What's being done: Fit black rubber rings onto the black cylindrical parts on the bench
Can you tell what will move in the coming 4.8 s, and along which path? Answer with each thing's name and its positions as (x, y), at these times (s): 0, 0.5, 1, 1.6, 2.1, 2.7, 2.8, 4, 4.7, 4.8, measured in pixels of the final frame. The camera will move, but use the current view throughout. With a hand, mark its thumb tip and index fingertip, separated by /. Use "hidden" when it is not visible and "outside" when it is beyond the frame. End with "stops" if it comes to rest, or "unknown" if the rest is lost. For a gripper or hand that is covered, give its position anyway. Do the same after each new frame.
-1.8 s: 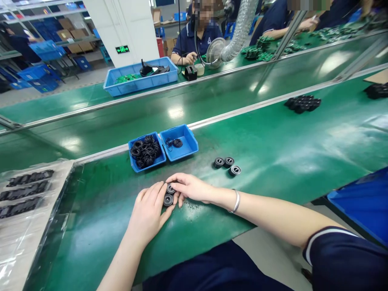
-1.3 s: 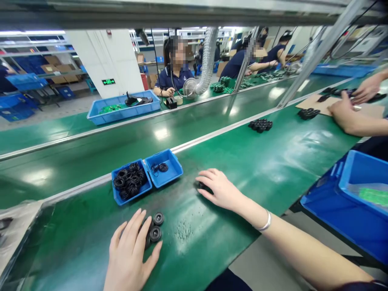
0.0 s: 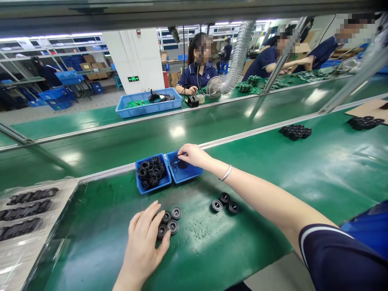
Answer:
black cylindrical part: (216, 206) (216, 206) (216, 206) (216, 206) (217, 205) (204, 223) (204, 226) hidden (200, 243) (200, 243)
bunch of black rubber rings: (181, 163) (180, 161) (181, 171) (199, 245) (198, 258) (189, 253) (189, 253) (190, 259) (185, 255) (183, 259)
left hand: (163, 227)/(165, 215) (163, 226)/(166, 214) (163, 228)/(158, 212) (201, 249)/(198, 235) (203, 251)/(202, 248) (193, 244)/(194, 245) (192, 245)/(194, 245) (195, 253)/(194, 244) (187, 250)/(187, 242) (185, 252)/(185, 247)
right hand: (180, 157)/(179, 157) (181, 159)/(180, 160) (182, 174)/(181, 175) (203, 249)/(200, 247) (218, 214)/(213, 198) (204, 231)/(203, 221) (204, 235)/(202, 224) (196, 252)/(200, 255) (200, 234)/(205, 241) (202, 234)/(207, 241)

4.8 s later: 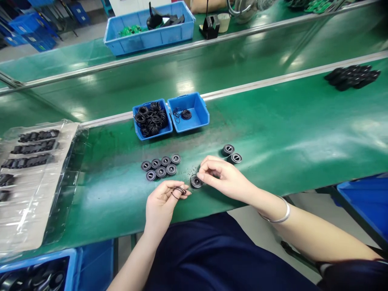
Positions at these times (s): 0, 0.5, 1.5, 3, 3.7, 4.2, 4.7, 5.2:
bunch of black rubber rings: (179, 192) (187, 205) hidden hidden hidden hidden hidden hidden
left hand: (182, 187)/(182, 185) (185, 201)/(195, 195) (194, 205)/(200, 199) (199, 207)/(204, 203) (198, 208)/(204, 204) (198, 207)/(205, 201) (199, 207)/(206, 201) (196, 207)/(202, 202)
right hand: (199, 176)/(203, 182) (200, 177)/(203, 182) (191, 179)/(192, 179) (205, 181)/(194, 175) (205, 181)/(194, 174) (201, 176)/(194, 177) (200, 172)/(196, 175) (201, 171)/(195, 171)

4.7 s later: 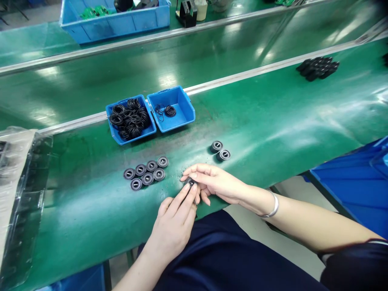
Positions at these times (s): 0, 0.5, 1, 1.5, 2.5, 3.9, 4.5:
black cylindrical part: (191, 183) (190, 184) (190, 184) (191, 185) (188, 181) (189, 180) (167, 171)
left hand: (192, 211)/(199, 204) (189, 212)/(195, 205) (186, 214)/(195, 207) (184, 215)/(193, 208) (184, 211)/(193, 205) (185, 211)/(190, 203) (167, 200)/(173, 192)
right hand: (190, 175)/(186, 177) (191, 173)/(185, 173) (190, 175)/(187, 173) (189, 179)/(187, 175) (192, 178)/(186, 174) (190, 183)/(185, 174) (181, 172)/(177, 169)

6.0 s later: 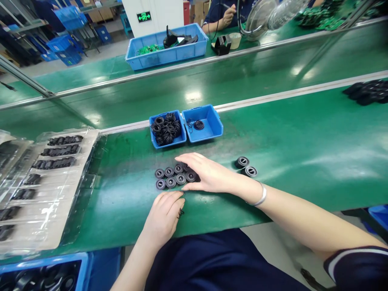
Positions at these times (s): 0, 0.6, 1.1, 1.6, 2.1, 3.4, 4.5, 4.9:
black cylindrical part: (249, 172) (243, 177) (230, 183) (216, 189) (217, 189) (216, 192) stops
bunch of black rubber rings: (181, 213) (196, 207) (203, 206) (199, 203) (216, 215) hidden hidden hidden
left hand: (174, 208)/(186, 203) (198, 204)/(203, 201) (205, 202)/(211, 198) (199, 200)/(204, 195) (209, 213)/(218, 208) (210, 217)/(217, 212) (212, 219)/(219, 213) (211, 219)/(217, 216)
right hand: (185, 189)/(175, 160) (245, 182)/(245, 178) (216, 204)/(216, 203) (220, 185)/(225, 190) (220, 185)/(224, 190) (221, 188)/(211, 185) (222, 191)/(211, 185) (218, 185)/(210, 185)

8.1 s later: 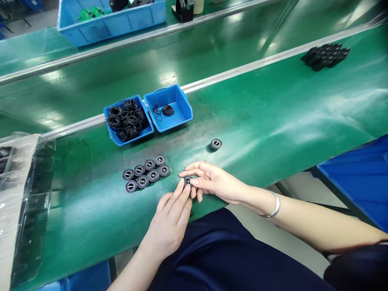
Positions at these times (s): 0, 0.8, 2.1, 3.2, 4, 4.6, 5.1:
black cylindrical part: (189, 180) (173, 157) (170, 158) stops
black cylindrical part: (215, 145) (215, 145) (215, 145) (188, 182) stops
bunch of black rubber rings: hidden (185, 206) (181, 202) (178, 202) (168, 210) hidden hidden
left hand: (183, 211)/(193, 199) (176, 202)/(185, 194) (180, 201)/(186, 197) (177, 201)/(184, 193) (173, 203)/(177, 195) (183, 211)/(192, 202) (184, 210)/(193, 202)
right hand: (191, 180)/(188, 172) (180, 168)/(169, 154) (177, 164)/(171, 148) (193, 188)/(186, 179) (189, 182)/(198, 186) (189, 181)/(196, 183) (181, 183)/(183, 180)

